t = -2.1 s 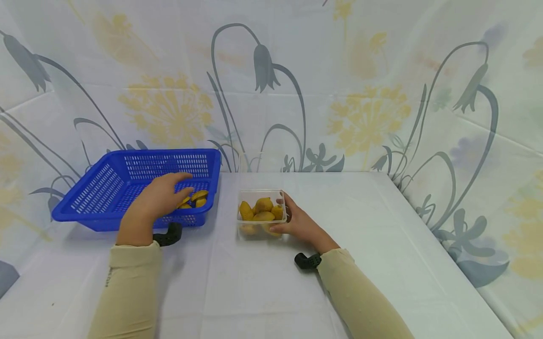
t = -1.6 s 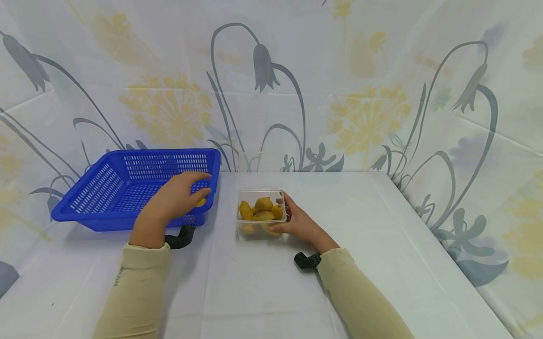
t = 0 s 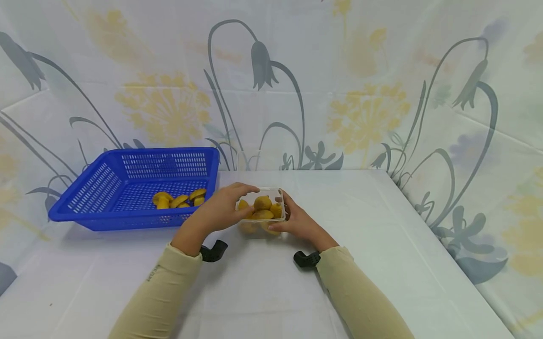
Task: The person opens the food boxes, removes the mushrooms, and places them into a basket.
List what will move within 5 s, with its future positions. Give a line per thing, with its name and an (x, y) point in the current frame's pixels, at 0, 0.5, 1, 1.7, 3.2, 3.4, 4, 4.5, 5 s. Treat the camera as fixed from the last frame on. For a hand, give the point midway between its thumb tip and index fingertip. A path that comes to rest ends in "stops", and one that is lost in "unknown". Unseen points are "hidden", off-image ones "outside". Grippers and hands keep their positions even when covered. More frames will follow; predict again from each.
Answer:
yellow mushroom: (264, 216) (264, 216) (267, 215) (272, 212) (260, 208) (253, 204) (226, 185) (202, 180) (181, 188)
left hand: (259, 200) (264, 210) (269, 213) (274, 215) (257, 198) (248, 193) (222, 177) (194, 170) (177, 174)

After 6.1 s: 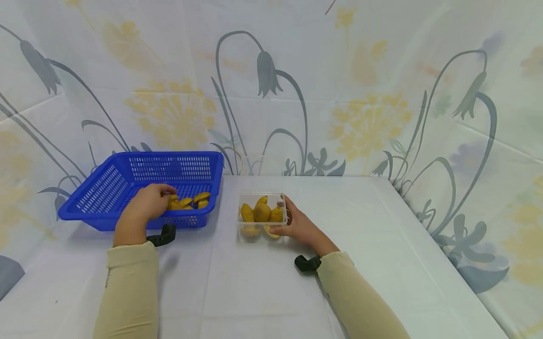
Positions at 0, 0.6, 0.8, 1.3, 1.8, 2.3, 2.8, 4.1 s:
left hand: (177, 193) (183, 189) (185, 186) (203, 183) (226, 187) (240, 192) (256, 198) (282, 208)

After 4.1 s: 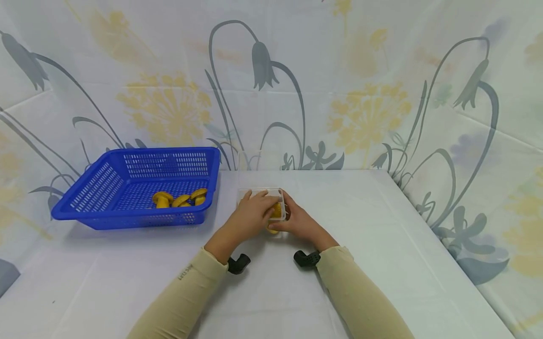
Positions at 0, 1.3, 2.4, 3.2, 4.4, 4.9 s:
yellow mushroom: (276, 213) (272, 210) (255, 189) (212, 172) (173, 183) hidden
left hand: (280, 204) (274, 200) (248, 175) (204, 158) (179, 170) (190, 188)

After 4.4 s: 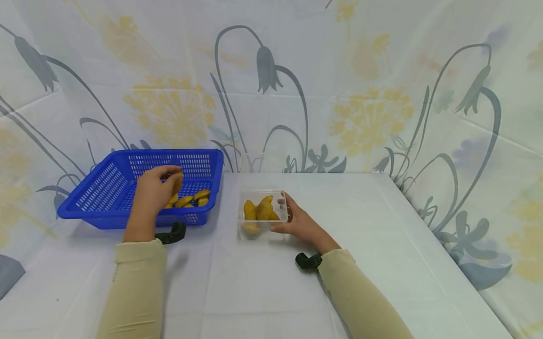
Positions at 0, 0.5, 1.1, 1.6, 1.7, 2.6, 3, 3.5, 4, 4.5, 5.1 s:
left hand: (183, 171) (194, 189) (210, 188) (223, 189) (226, 188) (246, 192) (257, 198) (265, 204) stops

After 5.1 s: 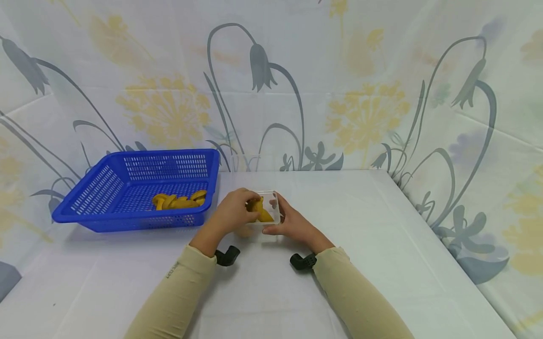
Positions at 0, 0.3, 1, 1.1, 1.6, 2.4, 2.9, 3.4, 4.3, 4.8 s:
yellow mushroom: (262, 214) (261, 210) (251, 200) (250, 197) (235, 187) (200, 171) (191, 175) (190, 180) (197, 194) (198, 195)
left hand: (263, 207) (261, 203) (247, 191) (245, 189) (230, 180) (195, 165) (185, 168) (187, 175) (194, 184) (199, 181)

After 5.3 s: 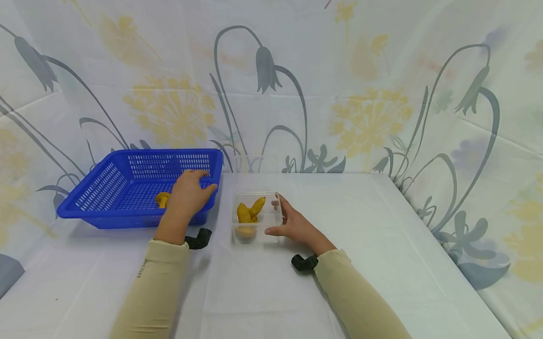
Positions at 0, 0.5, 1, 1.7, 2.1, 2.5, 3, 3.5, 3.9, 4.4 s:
yellow mushroom: (257, 207) (257, 207) (257, 207) (257, 207) (257, 207) (258, 204) (260, 204) (264, 206) (266, 212) (268, 214)
left hand: (216, 179) (229, 183) (244, 189) (260, 199) (266, 203) (268, 202) (269, 204) (270, 208) (270, 211) (272, 212)

